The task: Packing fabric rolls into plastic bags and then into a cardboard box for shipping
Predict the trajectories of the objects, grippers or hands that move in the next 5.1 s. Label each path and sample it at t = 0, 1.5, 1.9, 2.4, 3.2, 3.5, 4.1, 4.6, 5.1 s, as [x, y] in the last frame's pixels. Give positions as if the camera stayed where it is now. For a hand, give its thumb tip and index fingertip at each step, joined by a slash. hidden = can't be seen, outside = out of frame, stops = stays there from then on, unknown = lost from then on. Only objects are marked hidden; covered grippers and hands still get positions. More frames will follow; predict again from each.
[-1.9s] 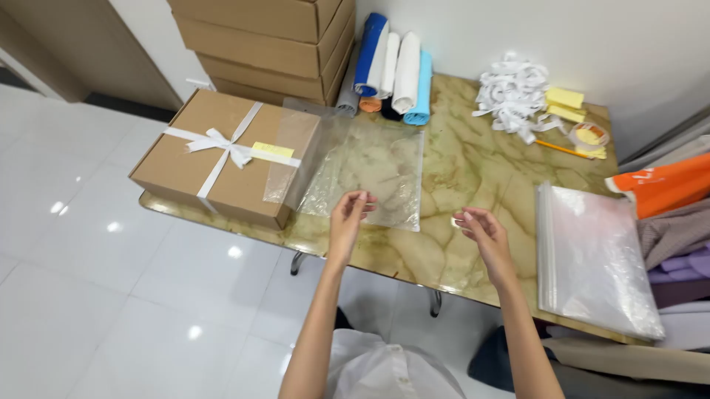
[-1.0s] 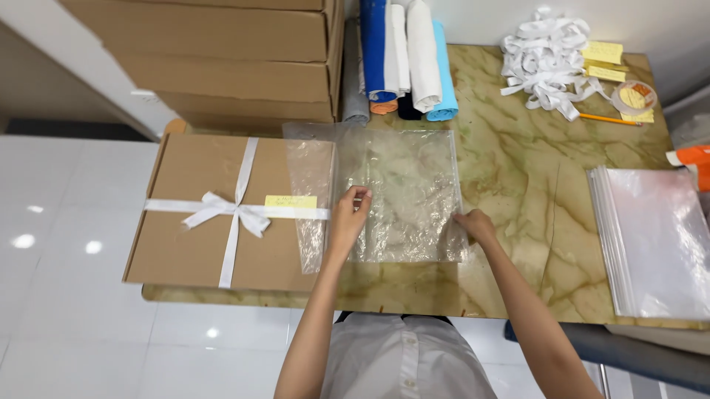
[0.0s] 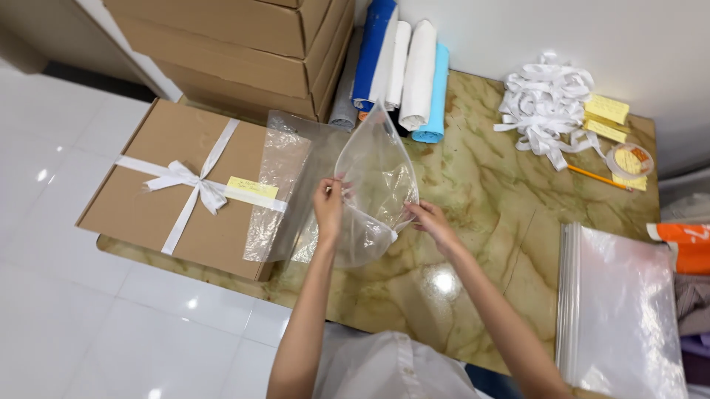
clear plastic zip bag: [333, 191] [323, 183] [350, 205] [350, 216] [353, 219] [364, 223] [374, 219] [377, 212] [372, 231]
blue and white fabric roll: [375, 53] [468, 176] [488, 232] [491, 239] [501, 288] [505, 302] [424, 234] [390, 218] [388, 237]
left hand: [341, 181]/[342, 187] [376, 168]/[383, 173] [422, 227]/[427, 222] [430, 239]/[433, 232] [431, 245]/[429, 246] [448, 240]/[444, 241] [448, 265]/[438, 256] [454, 281]/[448, 278] [437, 256]/[428, 235]
right hand: [405, 203]/[409, 202] [467, 216]/[477, 209] [468, 261]/[494, 251] [474, 229]/[497, 233] [478, 293]/[485, 267] [478, 303]/[491, 276] [416, 222]/[418, 233] [391, 204]/[390, 209] [472, 243]/[469, 239]

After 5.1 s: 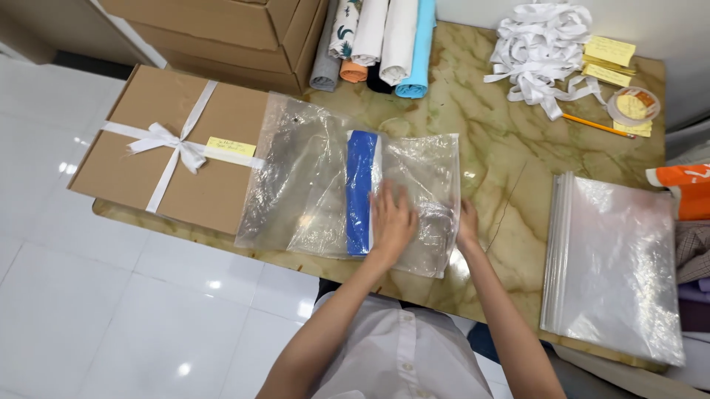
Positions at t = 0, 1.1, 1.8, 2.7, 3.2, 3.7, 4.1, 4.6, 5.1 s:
clear plastic zip bag: [349, 188] [360, 193] [398, 215] [397, 212] [383, 208] [396, 209] [392, 208] [390, 208] [395, 209]
blue and white fabric roll: [363, 193] [351, 186] [378, 200] [357, 188] [343, 185] [333, 181] [330, 182] [322, 182] [320, 183]
left hand: [414, 211]/[405, 191] [398, 192]/[374, 170] [427, 214]/[408, 189] [416, 188]/[402, 159] [395, 178]/[391, 158] [397, 166]/[376, 146] [383, 204]/[363, 184] [363, 199]/[356, 181] [372, 220]/[350, 201]
right hand: [452, 199]/[452, 196] [434, 205]/[439, 206] [485, 220]/[490, 226] [478, 222]/[484, 227] stops

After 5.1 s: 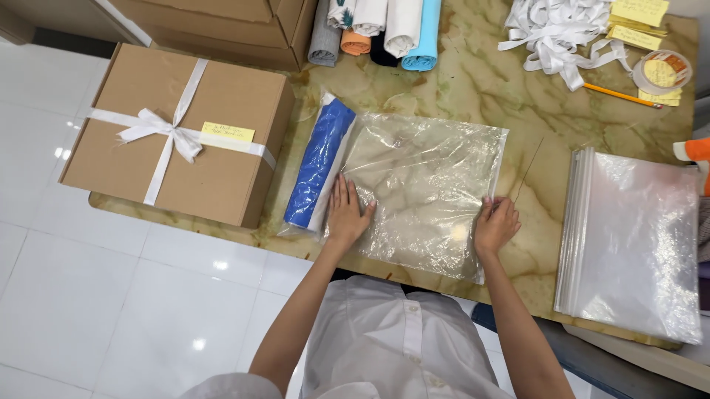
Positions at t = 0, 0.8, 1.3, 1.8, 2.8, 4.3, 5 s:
clear plastic zip bag: [399, 188] [399, 192] [400, 191] [398, 194] [403, 187] [375, 191] [378, 185]
left hand: [376, 201]/[352, 181] [393, 141]/[372, 118] [395, 141]/[371, 119] [401, 146]/[389, 125] [386, 191]/[373, 170] [419, 201]/[425, 221] [431, 202]/[427, 215]
right hand: [487, 197]/[495, 203] [489, 200]/[496, 205] [489, 201]/[498, 206] [496, 203]/[498, 210] [482, 237]/[487, 232] [428, 198]/[420, 213] [433, 193]/[428, 208]

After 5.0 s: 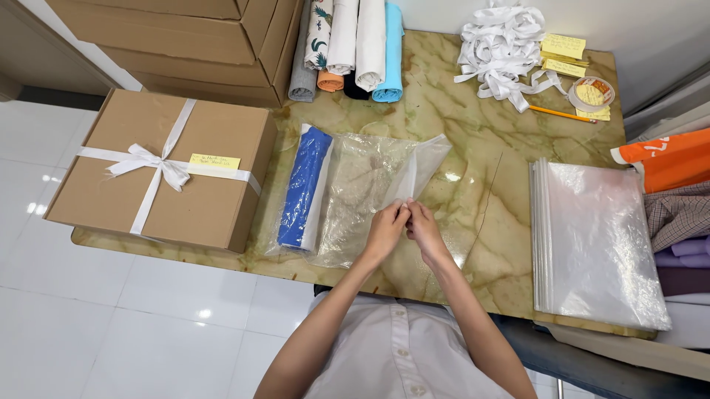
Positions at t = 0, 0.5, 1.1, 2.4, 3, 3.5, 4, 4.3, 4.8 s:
clear plastic zip bag: [357, 196] [357, 194] [357, 191] [361, 218] [368, 217] [390, 217] [420, 211] [418, 212] [396, 144]
blue and white fabric roll: [305, 187] [305, 187] [305, 187] [305, 187] [307, 190] [323, 183] [405, 174] [406, 174] [386, 132]
left hand: [407, 208]/[404, 221] [399, 197]/[401, 212] [420, 193]/[417, 219] [287, 220]/[300, 233] [311, 249]/[297, 261] [317, 247]/[317, 251] [329, 168]/[327, 174] [340, 186]/[339, 180] [313, 86]/[315, 98]
right hand: [408, 200]/[404, 213] [402, 199]/[398, 211] [424, 192]/[416, 204] [480, 158]/[479, 166] [376, 150]/[384, 134] [404, 148]/[408, 150] [495, 147]/[490, 152] [502, 161]/[496, 163] [494, 104]/[492, 112]

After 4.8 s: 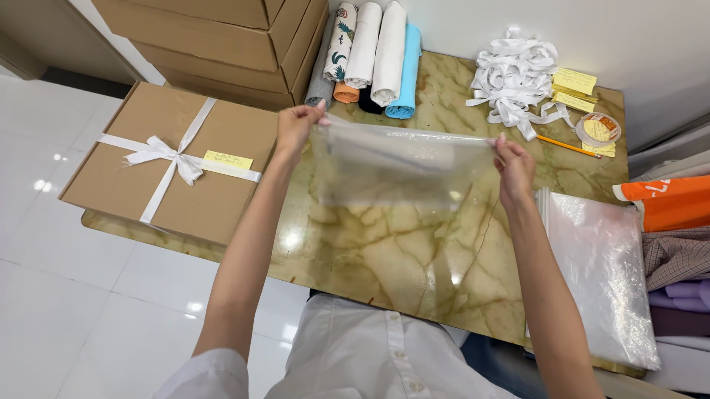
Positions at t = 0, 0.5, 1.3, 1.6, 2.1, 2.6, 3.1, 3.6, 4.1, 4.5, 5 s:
clear plastic zip bag: [399, 164] [391, 214] [385, 220] [390, 216] [394, 229] [393, 223] [392, 220] [391, 223] [396, 220] stops
blue and white fabric roll: [390, 153] [388, 192] [387, 194] [394, 192] [398, 202] [397, 196] stops
left hand: [325, 102]/[325, 113] [317, 237]/[315, 244] [343, 191]/[330, 204] [352, 194]/[345, 191] [354, 217]/[340, 199] [394, 246]/[398, 219] [366, 240]/[355, 215] [355, 244]/[356, 228] [380, 239]/[384, 222] [359, 242]/[358, 223] [348, 209]/[320, 189]
right hand: [499, 135]/[496, 143] [467, 242]/[462, 255] [436, 203]/[444, 211] [437, 207]/[443, 218] [440, 225]/[447, 226] [394, 243]/[385, 229] [434, 254]/[443, 231] [401, 247]/[400, 231] [391, 234]/[386, 223] [421, 252]/[422, 232] [452, 231]/[474, 213]

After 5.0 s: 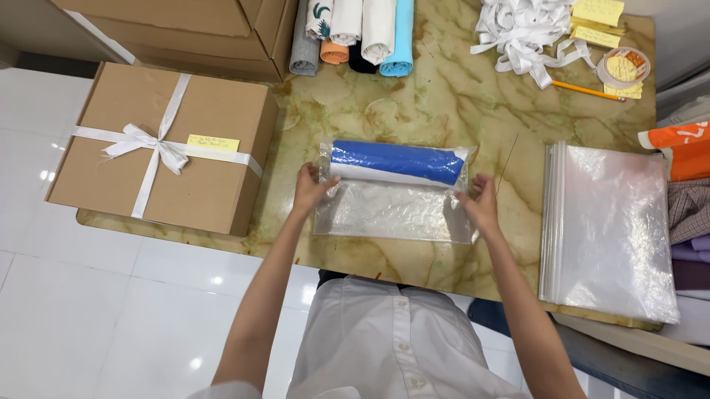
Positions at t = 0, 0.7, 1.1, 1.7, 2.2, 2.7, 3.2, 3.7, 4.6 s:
clear plastic zip bag: [396, 192] [331, 158] [211, 121] [180, 122] stops
blue and white fabric roll: [397, 164] [336, 122] [206, 88] [179, 89] stops
clear plastic zip bag: hidden hidden hidden hidden hidden [590, 229] [593, 225] [414, 183] [368, 179]
left hand: [341, 181]/[311, 163] [265, 141]/[266, 126] [147, 108]/[145, 97] [156, 91]/[156, 81] [324, 90]/[326, 83] [424, 127]/[427, 124] [430, 138]/[433, 134] [384, 169]/[383, 165] [374, 171]/[373, 165]
right hand: [453, 196]/[476, 174] [403, 157]/[409, 140] [285, 123]/[295, 111] [300, 113]/[310, 107] [476, 180]/[479, 173] [527, 211]/[547, 203] [564, 207]/[558, 210] [405, 174]/[403, 168] [409, 186]/[414, 182]

